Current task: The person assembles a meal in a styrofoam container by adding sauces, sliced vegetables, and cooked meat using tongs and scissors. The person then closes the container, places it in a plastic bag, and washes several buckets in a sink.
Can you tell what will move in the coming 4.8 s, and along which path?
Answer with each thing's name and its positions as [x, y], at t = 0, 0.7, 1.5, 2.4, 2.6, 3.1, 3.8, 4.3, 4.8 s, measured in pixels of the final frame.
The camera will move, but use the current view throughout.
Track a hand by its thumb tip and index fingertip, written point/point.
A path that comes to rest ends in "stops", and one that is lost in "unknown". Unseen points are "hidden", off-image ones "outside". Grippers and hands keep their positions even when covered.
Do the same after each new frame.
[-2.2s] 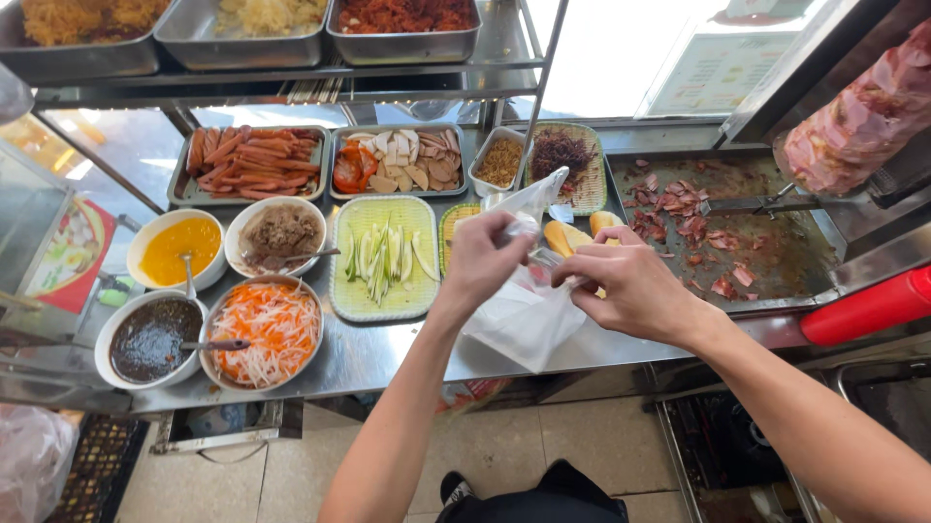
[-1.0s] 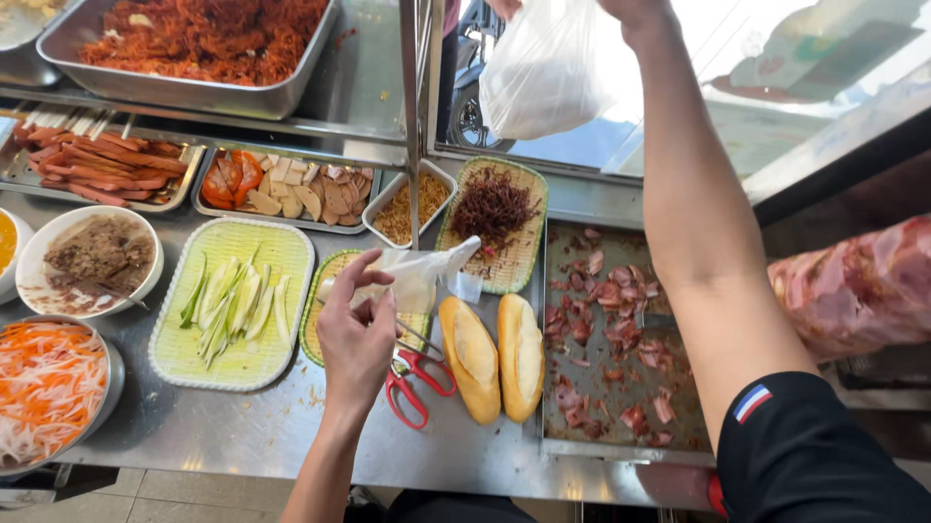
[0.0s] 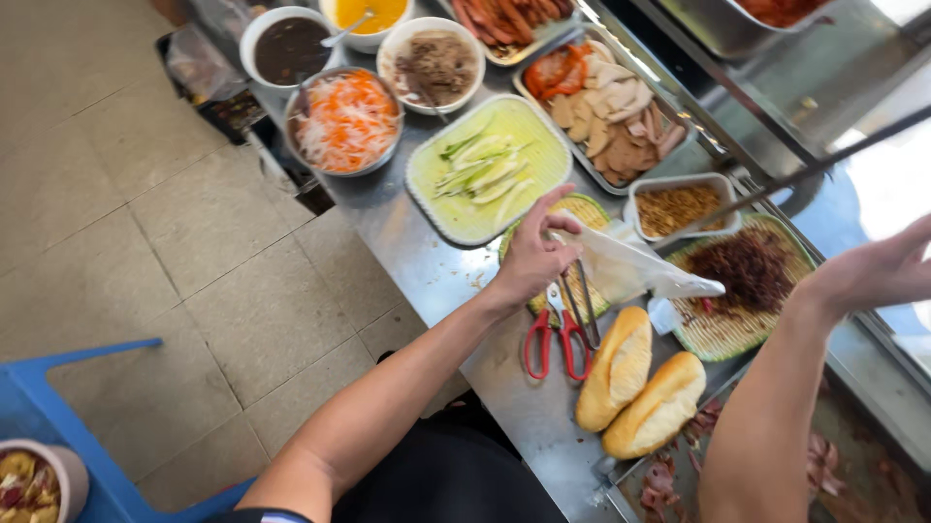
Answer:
small clear plastic bag: [628, 267] [210, 292] hidden hidden hidden hidden hidden hidden hidden
left hand: [579, 251]/[573, 186] [57, 212]/[112, 170] outside outside outside outside outside outside outside
right hand: outside [7, 227]/outside outside outside outside outside outside outside outside

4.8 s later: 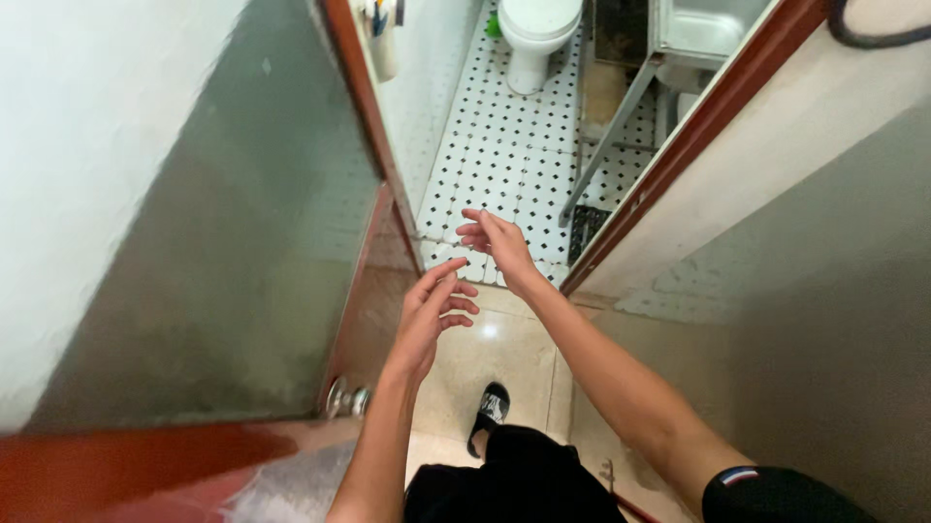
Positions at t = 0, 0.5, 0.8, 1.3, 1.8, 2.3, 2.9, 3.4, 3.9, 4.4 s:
white ceramic bowl: hidden hidden hidden hidden outside outside outside outside outside [709, 0]
gray dishcloth: hidden hidden hidden hidden outside outside outside [691, 38] [736, 11] outside
round metal sink strainer: hidden hidden [695, 57] [695, 57] [695, 57] [695, 57] [695, 57] [694, 48] [750, 18] outside
left hand: [452, 278]/[464, 263] [524, 74]/[539, 80] outside/[561, 5] outside outside outside outside outside outside outside
right hand: [484, 211]/[463, 211] [563, 94]/[550, 96] [591, 51]/[582, 54] outside outside outside outside [691, 41]/[704, 53] [752, 20]/[757, 27] [811, 4]/[810, 11]

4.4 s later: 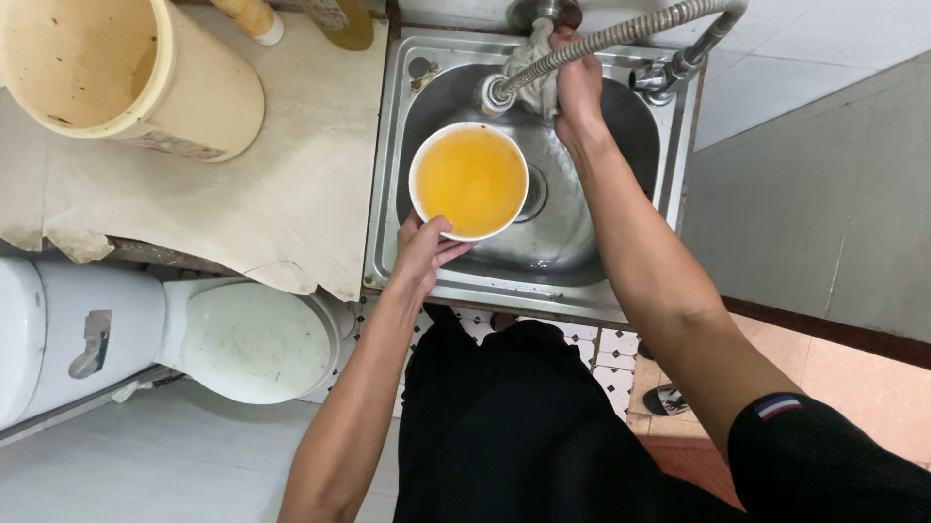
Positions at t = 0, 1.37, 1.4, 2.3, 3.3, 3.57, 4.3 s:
white ceramic bowl: [468, 182] [491, 169] [490, 170] [508, 153] [498, 168] [506, 156] [498, 158]
gray dishcloth: [535, 73] [556, 218] [556, 218] hidden [505, 182] [503, 191] [489, 192]
flexible metal faucet: [589, 44] [605, 76] [610, 82] [585, 91] stops
left hand: [451, 222]/[441, 199] [462, 179]/[446, 141] [464, 175]/[446, 130] [474, 171]/[467, 134] [479, 136]/[475, 124] [478, 137]/[456, 137] [469, 145]/[463, 143]
right hand: [559, 37]/[550, 31] [520, 139]/[532, 135] [529, 147]/[543, 147] [606, 99]/[652, 32] [487, 223]/[472, 186] [483, 212]/[480, 186] [489, 204]/[482, 183]

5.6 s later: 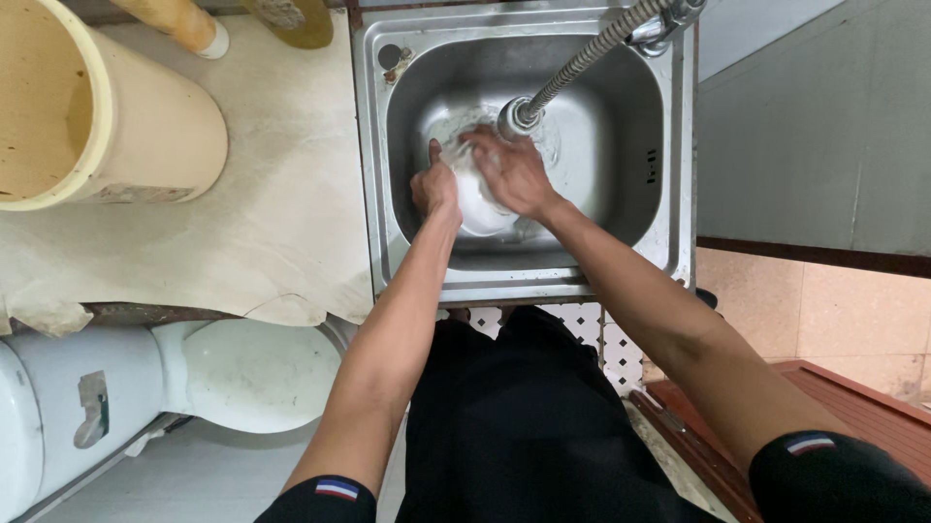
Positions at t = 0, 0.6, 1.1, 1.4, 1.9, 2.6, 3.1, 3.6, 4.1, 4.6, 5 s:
white ceramic bowl: [480, 186] [488, 174] [471, 168] [468, 168] [470, 164] [476, 173] [475, 159] [503, 186] [480, 181] [472, 145] [488, 173]
gray dishcloth: [468, 151] [467, 141] [510, 182] [487, 175] [493, 171] [465, 150] [469, 154] [473, 157] [477, 161] [493, 206] [551, 135]
left hand: [432, 143]/[443, 173] [428, 139]/[448, 159] [415, 142]/[442, 164] [427, 134]/[451, 176] [428, 128]/[453, 173] [430, 130]/[464, 177] [414, 158]/[441, 159] [464, 127]/[485, 142] [444, 133]/[464, 169] [411, 143]/[439, 150] [435, 137]/[447, 156]
right hand: [484, 155]/[480, 154] [453, 181]/[454, 148] [513, 157]/[509, 160] [484, 176]/[490, 151] [480, 202]/[476, 173] [471, 156]/[470, 136] [532, 146]/[509, 139] [516, 118]/[511, 127] [481, 166]/[481, 149] [507, 170]/[489, 170] [538, 122]/[548, 128]

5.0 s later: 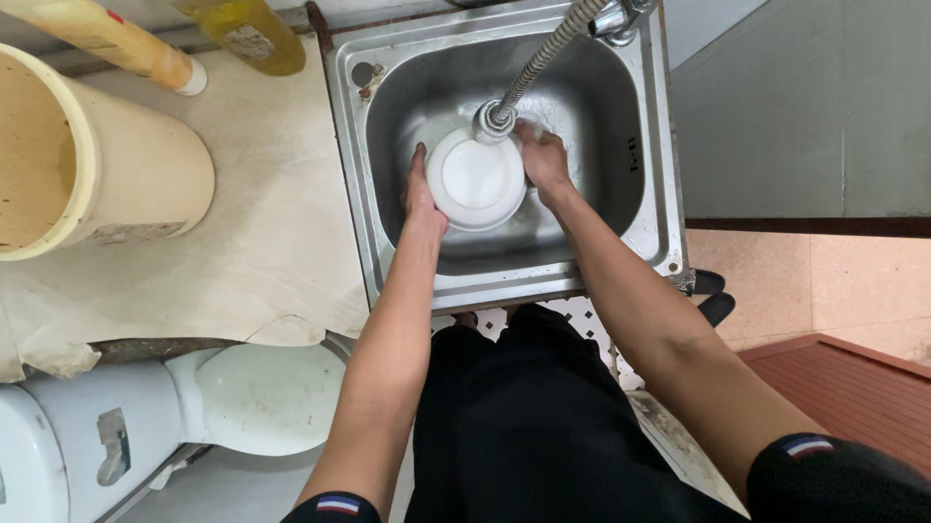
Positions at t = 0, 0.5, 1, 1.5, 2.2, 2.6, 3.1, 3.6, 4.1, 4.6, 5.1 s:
white ceramic bowl: [476, 177] [466, 184] [475, 185] [457, 174] [461, 140] [461, 156] [479, 149] [474, 158] [476, 145] [474, 151] [472, 170]
gray dishcloth: [532, 134] [467, 179] [452, 171] [488, 167] [534, 162] [575, 96] [484, 178] [492, 170] [480, 196] [465, 192] [501, 173]
left hand: [419, 148]/[434, 165] [417, 150]/[436, 164] [420, 152]/[439, 162] [403, 148]/[432, 172] [493, 190]/[495, 187] [437, 157]/[417, 144] [453, 165]/[447, 156] [439, 144]/[430, 149] [450, 126]/[442, 120] [443, 134]/[428, 129] [439, 151]/[432, 137]
right hand: [518, 122]/[530, 127] [467, 192]/[457, 171] [449, 211]/[432, 185] [499, 156]/[473, 157] [532, 131]/[519, 133] [586, 65]/[574, 80] [490, 189]/[488, 179] [493, 175]/[493, 161] [480, 211]/[463, 184] [484, 215]/[462, 191] [507, 208]/[465, 204]

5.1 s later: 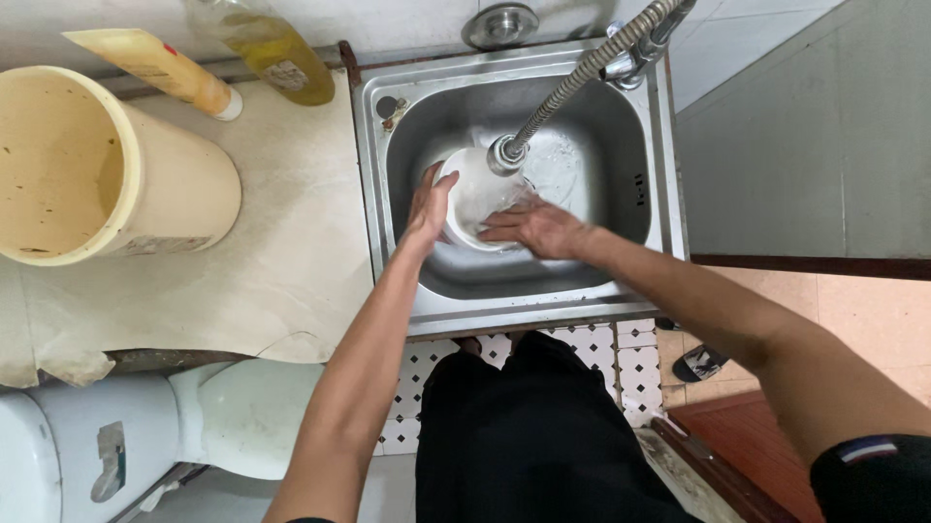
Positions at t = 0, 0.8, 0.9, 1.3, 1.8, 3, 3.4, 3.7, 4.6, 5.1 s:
white ceramic bowl: [483, 198] [534, 150] [534, 150] [526, 185] [449, 160] [421, 215] [234, 252] outside outside outside
gray dishcloth: [509, 203] [579, 158] stops
left hand: [452, 179]/[446, 167] [483, 155]/[499, 159] [499, 158]/[507, 164] [507, 164]/[507, 162] [434, 193]/[432, 116] [451, 227]/[436, 171] outside outside outside outside
right hand: [515, 235]/[475, 230] [501, 134]/[478, 142] [512, 143]/[495, 133] [498, 156]/[495, 136] [572, 116]/[561, 81] [485, 144]/[458, 143] [330, 174]/[311, 132] outside outside outside

